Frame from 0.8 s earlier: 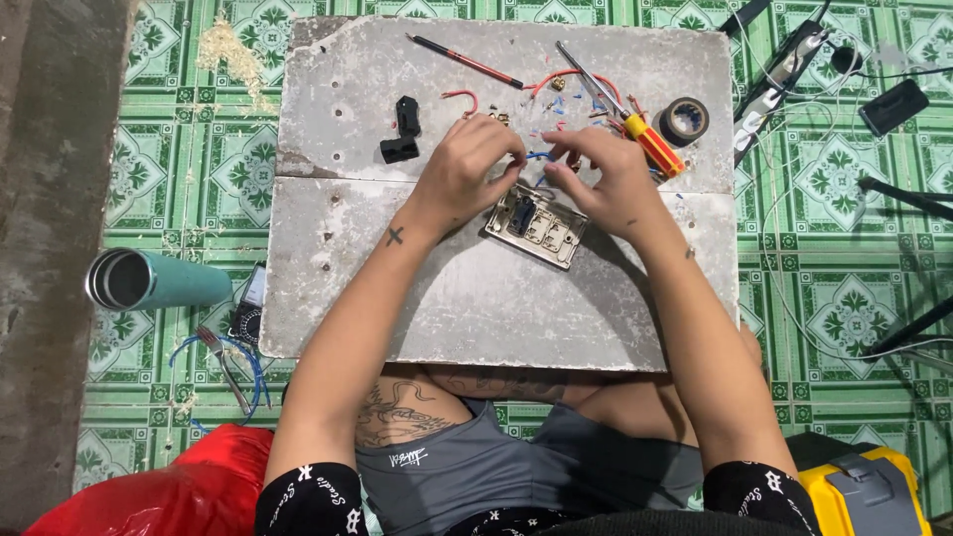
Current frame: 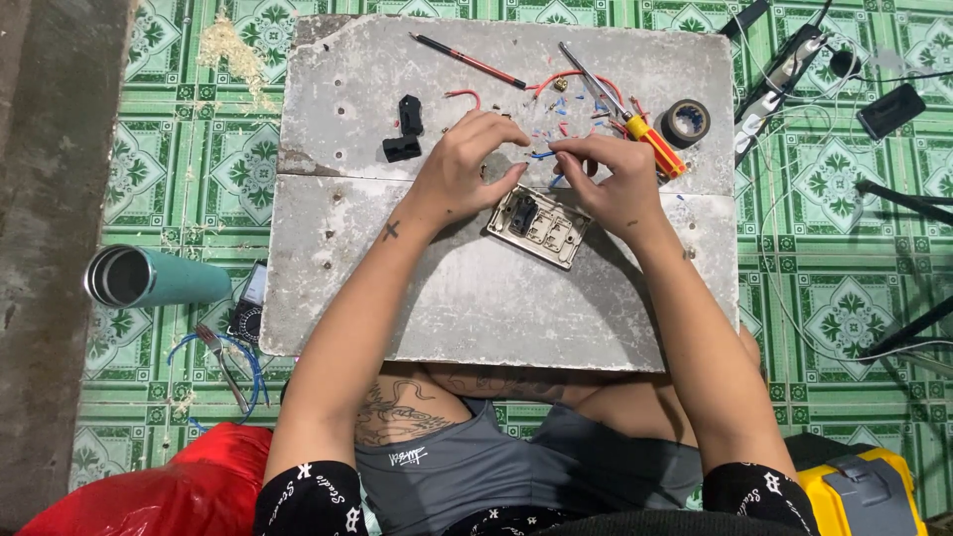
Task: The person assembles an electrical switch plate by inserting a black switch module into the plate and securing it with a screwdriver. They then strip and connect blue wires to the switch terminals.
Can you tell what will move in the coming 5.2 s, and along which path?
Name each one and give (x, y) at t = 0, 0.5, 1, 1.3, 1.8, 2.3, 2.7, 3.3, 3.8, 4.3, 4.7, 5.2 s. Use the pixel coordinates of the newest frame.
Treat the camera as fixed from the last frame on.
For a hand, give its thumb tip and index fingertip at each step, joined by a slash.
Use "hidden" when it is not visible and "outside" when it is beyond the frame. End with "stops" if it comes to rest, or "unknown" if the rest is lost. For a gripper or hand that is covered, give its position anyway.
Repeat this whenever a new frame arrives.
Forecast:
left hand: (524, 164)/(531, 147) (528, 163)/(528, 157) (528, 162)/(528, 162) (540, 176)/(538, 149) (544, 180)/(550, 163) (543, 176)/(541, 173) (538, 171)/(545, 163) (533, 165)/(537, 153) (536, 167)/(537, 161) (532, 159)/(533, 154) stops
right hand: (560, 152)/(546, 147) (558, 155)/(544, 147) (560, 156)/(546, 143) (561, 154)/(554, 140) (562, 146)/(561, 137) (564, 147)/(563, 138) (562, 149)/(560, 140) (564, 155)/(557, 148) stops

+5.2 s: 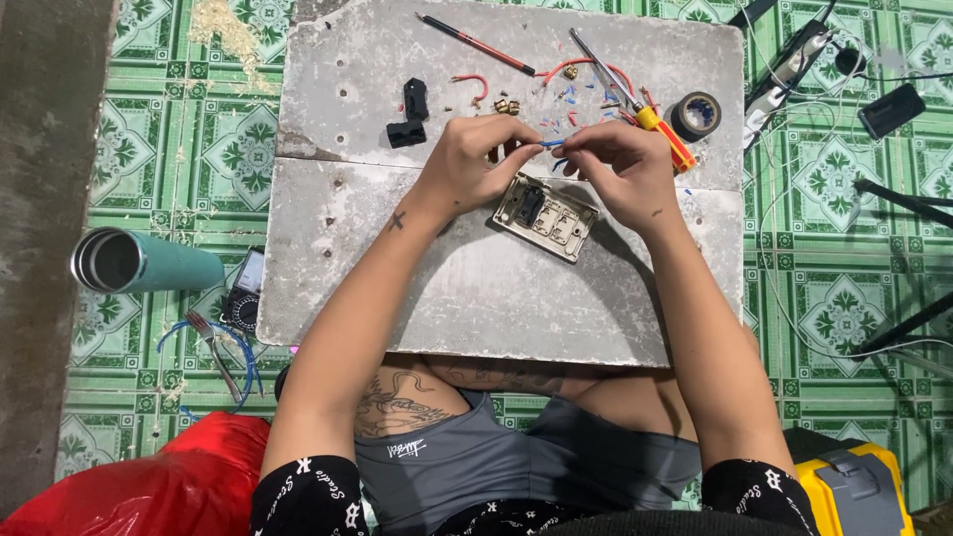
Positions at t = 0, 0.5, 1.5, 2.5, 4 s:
short blue wire: (555, 144) (556, 144) (549, 147) (551, 175) (556, 155)
left hand: (538, 143)/(545, 144) (540, 152)/(550, 140) (537, 147)/(542, 146) (521, 156)/(532, 154) (534, 158)/(543, 157)
right hand: (570, 152)/(564, 142) (573, 148)/(565, 135) (573, 142)/(551, 151) (562, 169)/(559, 170) (571, 145)/(568, 147)

